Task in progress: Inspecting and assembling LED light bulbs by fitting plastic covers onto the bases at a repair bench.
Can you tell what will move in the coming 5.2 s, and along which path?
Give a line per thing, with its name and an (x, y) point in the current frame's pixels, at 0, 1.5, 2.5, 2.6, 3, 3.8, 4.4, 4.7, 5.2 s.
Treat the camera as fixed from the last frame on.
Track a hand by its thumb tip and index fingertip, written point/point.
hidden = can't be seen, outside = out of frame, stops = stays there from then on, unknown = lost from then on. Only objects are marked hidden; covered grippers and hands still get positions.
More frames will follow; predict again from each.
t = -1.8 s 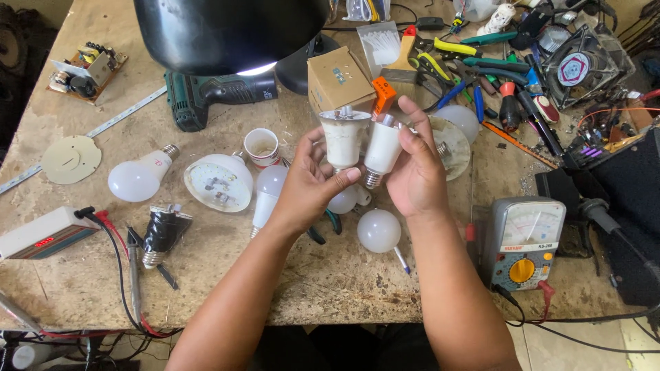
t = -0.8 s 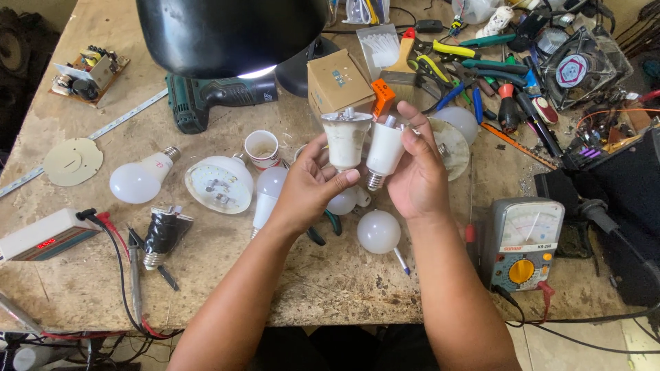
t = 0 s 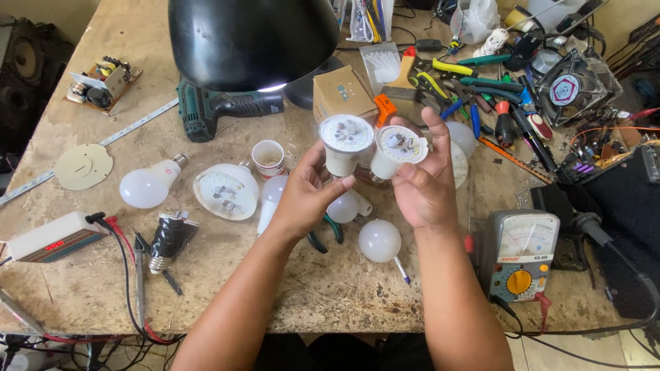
stained cream LED bulb base: (344, 144) (334, 149) (333, 153) (332, 155) (333, 156) (341, 149) (347, 151) stops
white LED bulb base: (396, 151) (390, 156) (388, 157) (387, 158) (386, 157) (386, 161) (388, 160) stops
left hand: (355, 179)/(338, 131) (349, 173)/(337, 139) (347, 174)/(333, 142) (344, 170)/(330, 140) (344, 168)/(326, 133) (358, 177)/(346, 147) (363, 182)/(349, 144) stops
right hand: (402, 168)/(429, 111) (385, 187)/(414, 120) (387, 187)/(409, 126) (386, 188)/(407, 126) (396, 176)/(408, 124) (405, 143)/(407, 130) (412, 140)/(404, 131) (416, 144)/(413, 130) (414, 148)/(415, 132)

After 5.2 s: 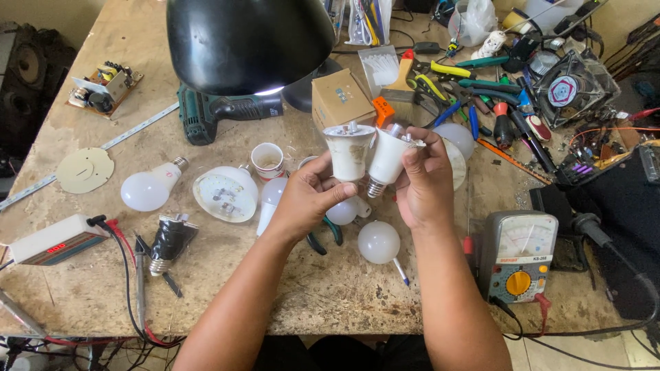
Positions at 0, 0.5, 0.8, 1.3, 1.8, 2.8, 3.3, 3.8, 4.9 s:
stained cream LED bulb base: (349, 151) (348, 151) (346, 150) (344, 150) (325, 163) (332, 174) (306, 176) (287, 284) (307, 304)
white LED bulb base: (389, 159) (388, 158) (392, 156) (393, 155) (381, 160) (431, 237) (430, 250) stops
frosted plastic bulb dome cover: (378, 242) (378, 242) (378, 242) (378, 242) (378, 242) (378, 242) (378, 242) (378, 242) (332, 287)
left hand: (359, 186)/(347, 142) (358, 186)/(347, 141) (358, 185)/(347, 143) (357, 187)/(347, 150) (357, 178)/(327, 143) (360, 187)/(328, 147) (347, 188)/(301, 144) (322, 301)/(287, 260) (340, 327)/(314, 270)
right hand: (411, 149)/(413, 134) (408, 152)/(412, 134) (400, 163)/(415, 133) (391, 175)/(418, 130) (371, 184)/(403, 134) (417, 246)/(433, 214) (434, 291)/(444, 261) (440, 302)/(449, 282) (327, 330)/(338, 262)

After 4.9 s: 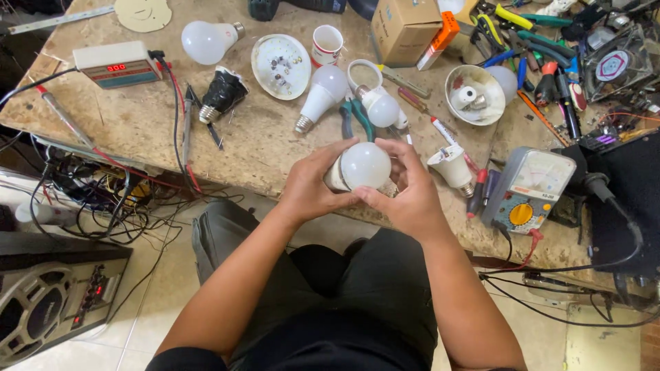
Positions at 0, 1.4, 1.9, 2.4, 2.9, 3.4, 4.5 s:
stained cream LED bulb base: (341, 173) (317, 139) stops
white LED bulb base: (454, 168) (443, 175) (442, 177) (429, 201) (423, 208) (420, 209) (356, 202)
frosted plastic bulb dome cover: (365, 167) (486, 154) (498, 179) (476, 194) (456, 200) (452, 200) (376, 175)
left hand: (366, 198)/(357, 142) (451, 207)/(429, 170) (473, 203)/(439, 156) (442, 222)/(445, 180) (439, 228)/(453, 185) (441, 231)/(445, 180) (360, 185)/(371, 178)
right hand: (358, 193)/(381, 139) (476, 157)/(501, 143) (508, 185)/(513, 161) (471, 220)/(495, 173) (449, 229)/(476, 178) (465, 215)/(467, 175) (380, 184)/(377, 148)

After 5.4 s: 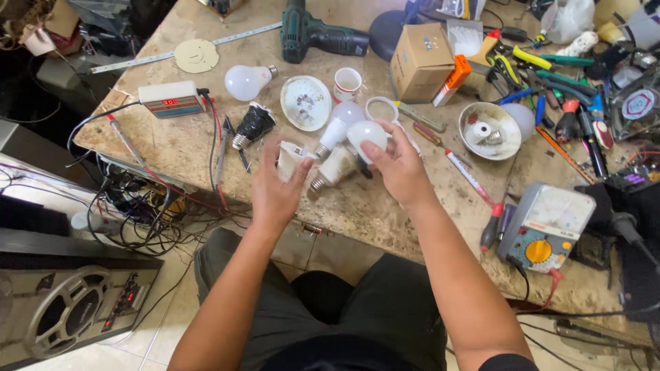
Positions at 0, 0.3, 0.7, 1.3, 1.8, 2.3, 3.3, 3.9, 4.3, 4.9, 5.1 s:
stained cream LED bulb base: (333, 167) (333, 167) (344, 164) (338, 171) (341, 178) (344, 183) (341, 179) (331, 177) (328, 182) stops
frosted plastic bulb dome cover: (367, 139) (367, 140) (376, 139) (365, 161) (360, 159) (361, 164) (360, 166) (352, 170) (346, 174) stops
left hand: (311, 156)/(280, 131) (319, 158)/(286, 135) (347, 180)/(337, 148) (355, 184)/(338, 154) (350, 187)/(336, 152) (342, 193)/(332, 153) (355, 199)/(335, 156) (347, 190)/(331, 155) (348, 198)/(326, 158) stops
right hand: (366, 145)/(376, 121) (367, 143)/(374, 121) (376, 145)/(384, 122) (361, 188)/(374, 137) (371, 166)/(367, 133) (367, 174)/(367, 143) (358, 196)/(366, 145) (347, 199)/(364, 146) (337, 200)/(357, 146) stops

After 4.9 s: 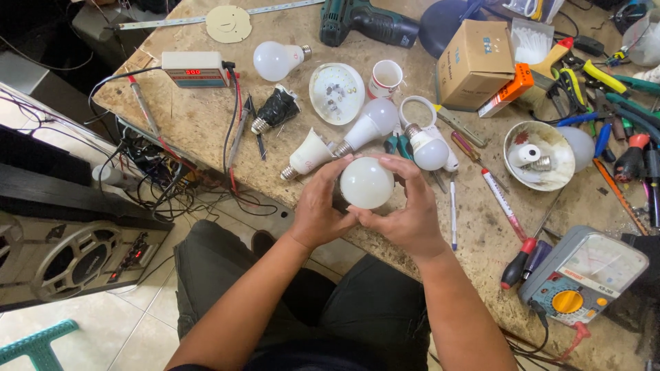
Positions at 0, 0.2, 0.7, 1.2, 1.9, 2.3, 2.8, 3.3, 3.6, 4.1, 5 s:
stained cream LED bulb base: (345, 189) (346, 189) (356, 192) (279, 136) (303, 135) (301, 145) stops
white LED bulb base: (307, 155) (307, 155) (307, 155) (307, 155) (307, 155) (324, 166) (340, 179) (356, 187) (352, 193) (347, 193) (343, 191)
frosted plastic bulb dome cover: (367, 182) (367, 183) (430, 157) (422, 156) (396, 164) (386, 166) (388, 167) (384, 172) (379, 174) stops
left hand: (362, 206)/(349, 160) (364, 206)/(350, 160) (369, 218)/(341, 168) (300, 144)/(261, 108) (308, 149)/(291, 122) (346, 180)/(323, 149) (353, 201)/(342, 161) (368, 197)/(361, 169) (379, 210)/(357, 158) (373, 206)/(355, 159) (371, 205)/(353, 158)
right hand: (352, 209)/(385, 157) (353, 210)/(386, 159) (434, 181)/(441, 136) (435, 173)/(421, 135) (412, 179)/(396, 148) (397, 180)/(389, 150) (385, 193)/(397, 148) (377, 198)/(391, 148) (377, 197)/(389, 144) (373, 200)/(384, 144) (370, 198)/(381, 146)

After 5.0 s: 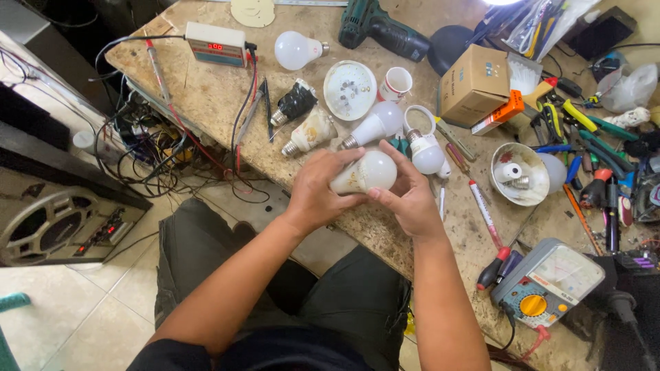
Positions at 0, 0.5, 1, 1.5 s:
white LED bulb base: (350, 177) (359, 188) (346, 173) (343, 177)
frosted plastic bulb dome cover: (377, 171) (374, 178) (372, 158) (352, 149)
left hand: (373, 194)/(364, 148) (367, 198)/(361, 157) (361, 177)/(364, 146) (333, 163)/(357, 139)
right hand: (370, 190)/(386, 143) (364, 198)/(374, 146) (363, 273)/(365, 272) (327, 340)/(331, 337)

